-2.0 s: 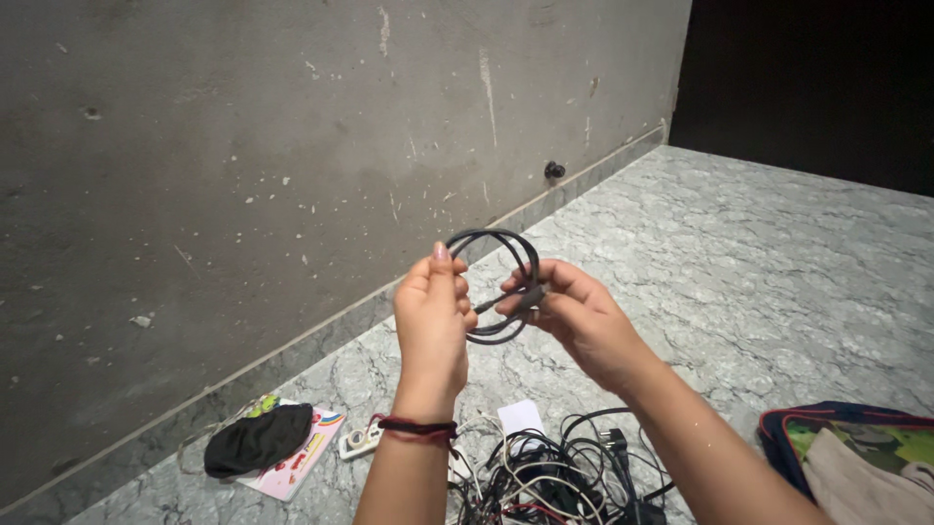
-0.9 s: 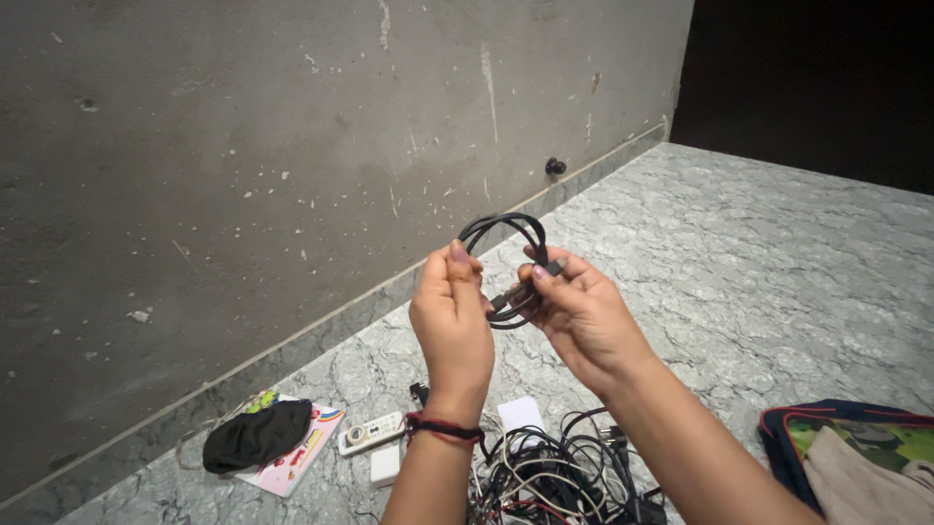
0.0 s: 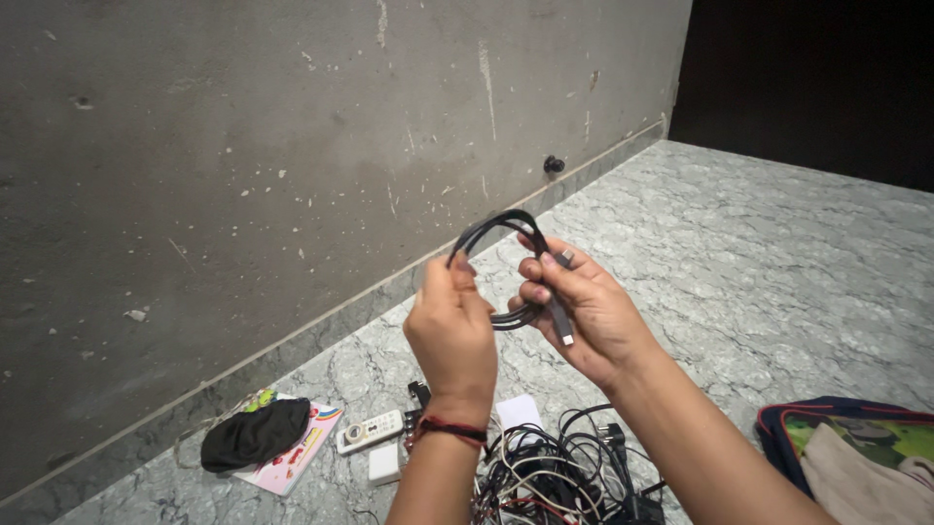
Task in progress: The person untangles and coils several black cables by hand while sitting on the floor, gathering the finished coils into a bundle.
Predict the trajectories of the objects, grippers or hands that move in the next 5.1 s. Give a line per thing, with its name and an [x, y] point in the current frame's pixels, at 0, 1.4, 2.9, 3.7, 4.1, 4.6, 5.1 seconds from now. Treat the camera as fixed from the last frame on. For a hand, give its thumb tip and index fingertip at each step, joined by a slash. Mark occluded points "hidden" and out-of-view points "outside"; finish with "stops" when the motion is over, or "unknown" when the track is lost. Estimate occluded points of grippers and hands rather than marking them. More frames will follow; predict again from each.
black coiled USB cable: [501, 270] [486, 273] [501, 265] [515, 281] [512, 280] [519, 296] [563, 304]
left hand: [463, 262]/[466, 269] [442, 243]/[461, 277] [463, 259]/[473, 283] [472, 253]/[492, 288] [469, 253]/[485, 285] [476, 269]/[493, 298] [539, 316]/[542, 321]
right hand: [546, 257]/[525, 243] [526, 336]/[513, 298] [510, 299]/[515, 277] [525, 323]/[519, 325] [529, 314]/[522, 329] [543, 295]/[552, 302] [587, 309]/[599, 319]

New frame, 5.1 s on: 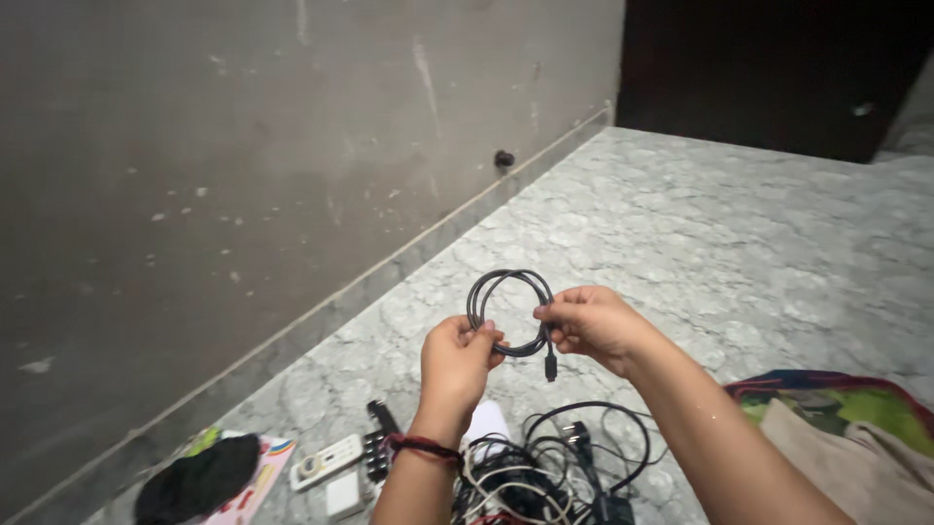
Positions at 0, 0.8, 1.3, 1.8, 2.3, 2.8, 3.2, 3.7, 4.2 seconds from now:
black coiled USB cable: [509, 314] [615, 282] [634, 302] [637, 317] [659, 309] stops
left hand: [491, 323]/[495, 328] [598, 312]/[599, 309] [622, 333]/[628, 320] [642, 355]/[645, 345] [644, 354]/[637, 329] [590, 370]/[581, 338] [550, 377]/[543, 343] [515, 403]/[507, 371] [508, 458]/[501, 455]
right hand: [539, 312]/[552, 321] [635, 305]/[638, 312] [653, 330]/[651, 340] [655, 348]/[653, 350] [670, 327]/[684, 327] [613, 351]/[614, 330] [577, 371]/[572, 338] [544, 400]/[533, 368] [513, 450]/[500, 434]

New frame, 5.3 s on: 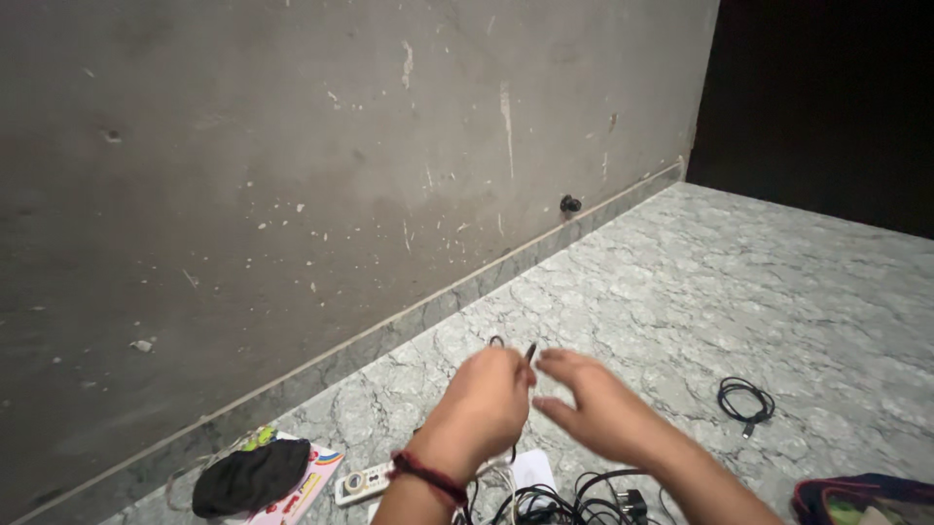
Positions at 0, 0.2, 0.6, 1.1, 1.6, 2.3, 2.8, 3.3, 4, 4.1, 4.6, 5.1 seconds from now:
long thin black audio cable: [520, 373] [539, 362] [561, 299] [558, 268] [571, 294] [583, 316] [581, 321] [554, 339] [494, 313] [508, 321] [527, 342] [516, 335]
left hand: [521, 375]/[523, 382] [535, 309]/[544, 315] [546, 218]/[565, 226] [478, 255]/[478, 266] [451, 362]/[442, 376] [573, 350]/[572, 332] [570, 323]/[567, 316] [561, 322]/[565, 325] [464, 295]/[471, 297] [482, 310]/[487, 309] [520, 328]/[523, 333] [517, 316]/[518, 319]
right hand: [539, 404]/[534, 358] [545, 370]/[532, 332] [562, 343]/[544, 340] [625, 296]/[615, 304] [657, 277]/[639, 277] [643, 290]/[613, 298] [606, 316]/[582, 319] [567, 354]/[542, 348] [568, 368]/[552, 376] [575, 353]/[556, 359] [572, 342]/[554, 335] [570, 352]/[548, 350]

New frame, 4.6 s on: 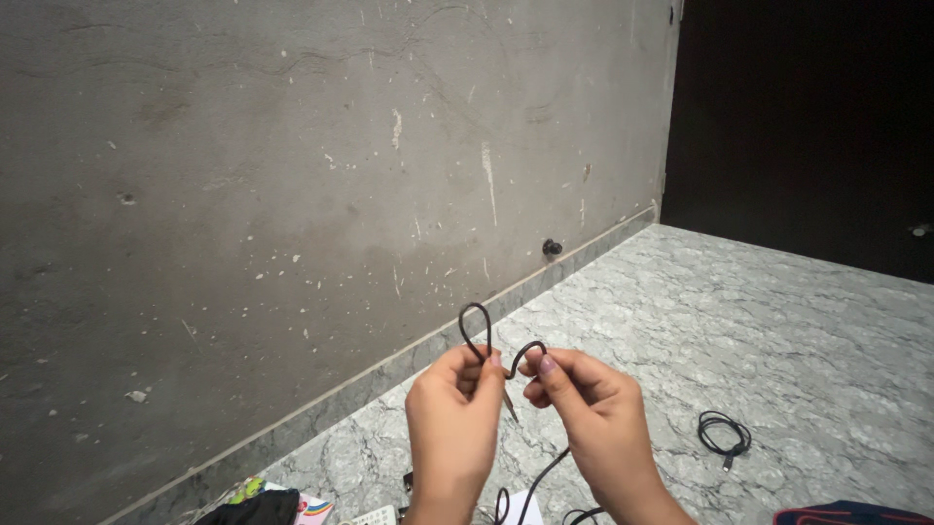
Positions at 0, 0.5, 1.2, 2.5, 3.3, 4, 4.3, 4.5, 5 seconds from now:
long thin black audio cable: [504, 369] [493, 363] [561, 352] [515, 373] [528, 377] [541, 368] [536, 372] [535, 376] [587, 346]
left hand: [496, 357]/[500, 361] [493, 345]/[494, 348] [538, 391]/[537, 410] [519, 361]/[505, 338] [519, 347]/[520, 343] [525, 365]/[526, 350] [525, 367]/[532, 351] [526, 368]/[530, 360] [558, 425]/[548, 425]
right hand: [544, 368]/[529, 362] [540, 376]/[522, 375] [560, 354]/[538, 348] [521, 405]/[506, 405] [539, 385]/[535, 396] [553, 370]/[535, 377] [537, 382]/[522, 389] [534, 388]/[520, 392] [581, 347]/[565, 358]

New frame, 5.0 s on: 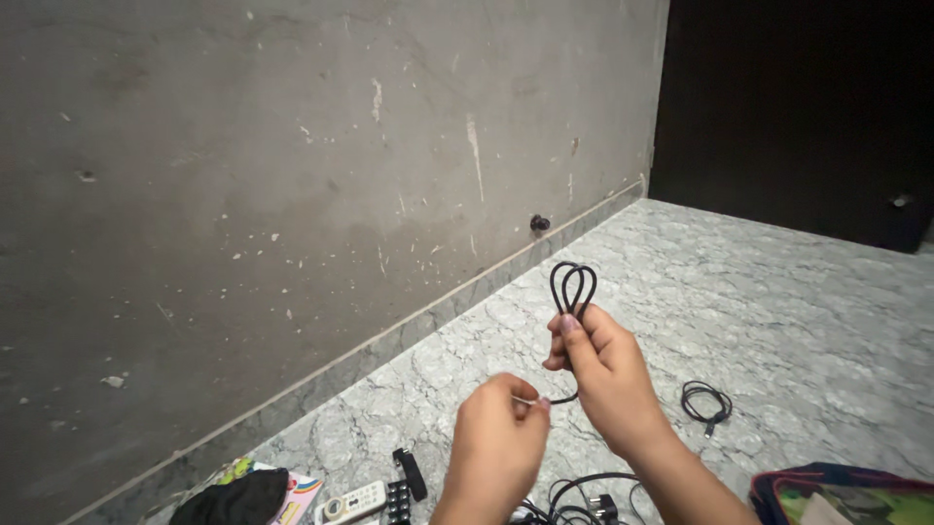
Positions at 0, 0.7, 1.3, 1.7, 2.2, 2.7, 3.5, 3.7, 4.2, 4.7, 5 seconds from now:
long thin black audio cable: [572, 321] [548, 341] [540, 347] [543, 347] [543, 356] [537, 371] [516, 397] [512, 407] [509, 409] [514, 408] [518, 412]
left hand: [544, 401]/[533, 401] [508, 356]/[494, 341] [529, 350]/[515, 328] [519, 353]/[515, 332] [520, 359]/[514, 331] [512, 373]/[503, 343] [494, 406]/[497, 396] [491, 408]/[489, 401] [494, 414]/[494, 397] [501, 411]/[499, 397] [502, 417]/[506, 398]
right hand: [567, 322]/[551, 334] [547, 344]/[537, 356] [545, 352]/[538, 364] [547, 351]/[545, 366] [544, 361]/[528, 360] [538, 373]/[528, 375] [523, 402]/[514, 403] [515, 409]/[506, 413] [511, 410]/[511, 415] [512, 410]/[502, 409] [512, 412]/[501, 412]

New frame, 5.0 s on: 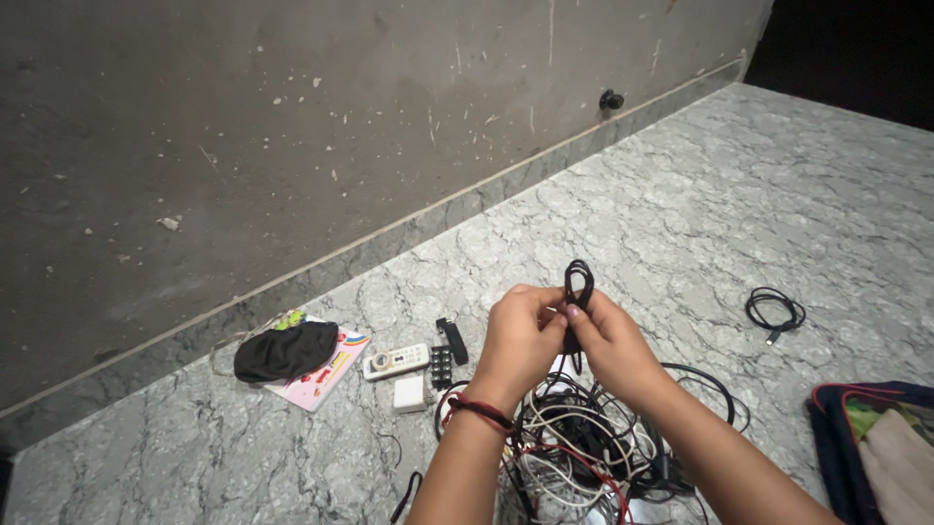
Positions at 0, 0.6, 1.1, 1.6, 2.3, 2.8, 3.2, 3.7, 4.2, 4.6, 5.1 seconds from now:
long thin black audio cable: [576, 311] [596, 292] [591, 298] [586, 288] [592, 268] [600, 258] [591, 266] [596, 265] [626, 245] [640, 240] [611, 251]
left hand: [559, 314]/[566, 294] [561, 347]/[563, 362] [576, 320]/[579, 320] [578, 305]/[581, 300] [552, 285]/[541, 262] [570, 272]/[563, 275] [572, 272]/[576, 268] [581, 278]/[584, 269] [581, 301]/[595, 331] [555, 285]/[561, 296] [573, 261]/[531, 230]
right hand: [569, 310]/[555, 309] [588, 287]/[577, 298] [584, 299]/[579, 310] [580, 289]/[566, 298] [588, 265]/[573, 278] [594, 255]/[579, 266] [586, 263]/[581, 270] [588, 263]/[594, 276] [622, 235]/[605, 252] [637, 221]/[620, 239] [606, 243]/[598, 259]

